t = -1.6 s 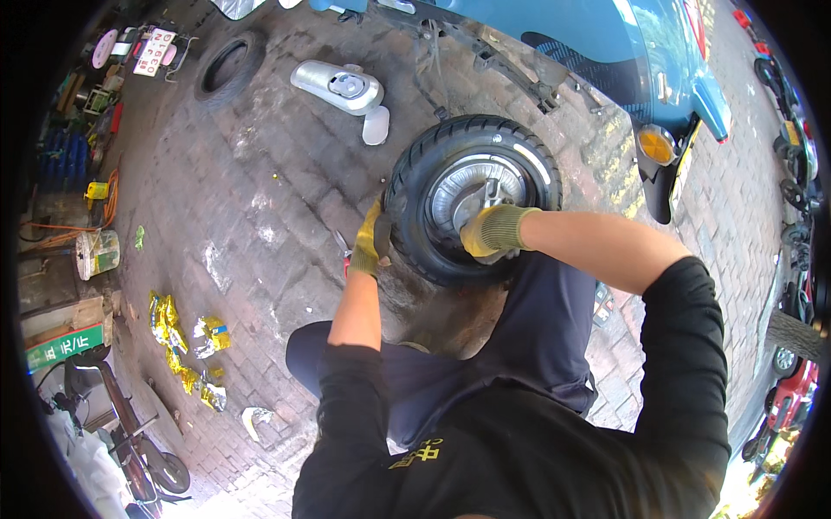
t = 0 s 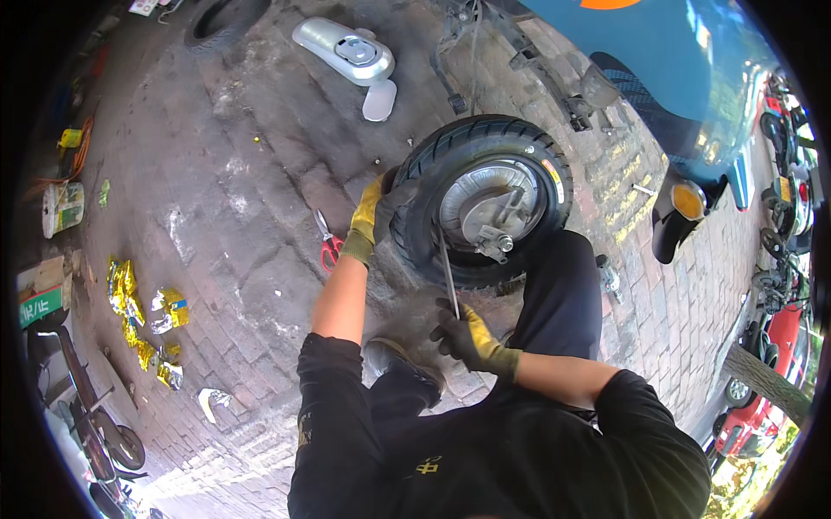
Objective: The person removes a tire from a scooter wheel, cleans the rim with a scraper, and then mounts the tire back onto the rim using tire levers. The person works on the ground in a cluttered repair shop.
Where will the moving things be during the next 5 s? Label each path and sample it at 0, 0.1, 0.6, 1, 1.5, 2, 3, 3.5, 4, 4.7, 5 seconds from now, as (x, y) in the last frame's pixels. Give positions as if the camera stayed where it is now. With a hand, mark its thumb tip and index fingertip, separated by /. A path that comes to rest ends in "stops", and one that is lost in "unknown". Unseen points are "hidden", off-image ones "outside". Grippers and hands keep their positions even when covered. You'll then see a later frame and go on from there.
scooter wheel with black tire: (482, 201) (491, 204) (482, 202) (489, 200) (482, 200) (478, 196) (485, 200) (487, 198) (485, 193) (500, 194) (485, 190)
long metal tire lever: (448, 272) (476, 265) (507, 236) hidden hidden hidden hidden (462, 259) (447, 274) (436, 268) (442, 261)
left hand: (410, 186)/(410, 168) (418, 198)/(411, 180) (404, 191)/(404, 185) (419, 221)/(414, 204) (409, 231)/(415, 216) (405, 225)/(413, 213) (427, 166)/(419, 151) (422, 176)/(428, 156) (429, 179)/(435, 153) (449, 162)/(436, 142) (421, 150)/(401, 143)
right hand: (443, 313)/(434, 305) (476, 310)/(465, 301) (556, 241)/(549, 227) (496, 211)/(494, 203) (477, 212)/(473, 202) (472, 196)/(468, 186) (481, 260)/(480, 253) (475, 292)/(469, 297) (454, 318)/(455, 303) (433, 300)/(438, 301) (430, 292)/(426, 298)

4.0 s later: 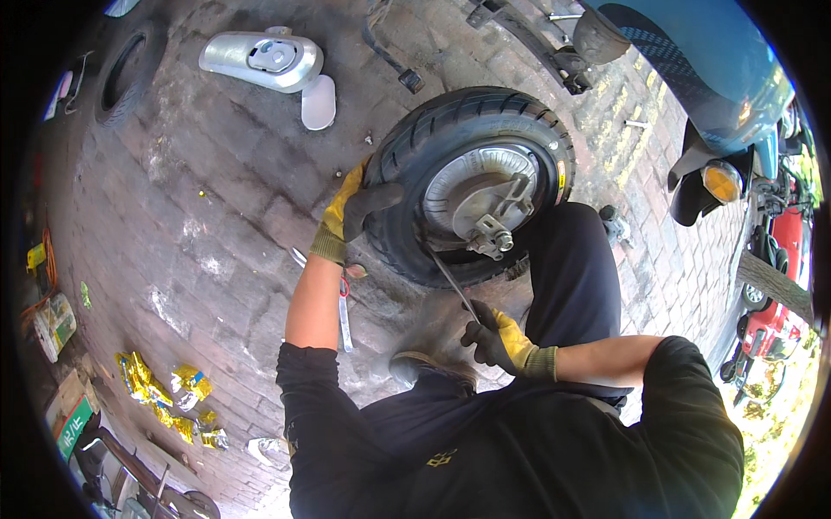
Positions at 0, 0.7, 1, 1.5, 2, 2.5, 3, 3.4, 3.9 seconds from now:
scooter wheel with black tire: (470, 189) (486, 179) (465, 169) (455, 166) (477, 171) (483, 172) (473, 166) (468, 168) (461, 164)
long metal tire lever: (451, 280) (433, 255) (440, 268) (462, 276) (427, 251) (398, 219) (567, 237) (590, 209) (596, 179)
left hand: (400, 195)/(397, 155) (418, 163)/(394, 138) (379, 152)/(354, 147) (348, 168)/(322, 145) (426, 72)/(422, 61) (436, 138)/(389, 99) (415, 116)/(381, 86) (430, 81)/(409, 52) (436, 82)/(420, 64)
right hand: (471, 328)/(467, 307) (440, 290)/(445, 287) (438, 306)/(435, 310) (461, 314)/(460, 327) (395, 232)/(400, 243) (405, 205)/(403, 214) (569, 306)/(548, 285) (614, 261)/(606, 250) (630, 213)/(625, 207)

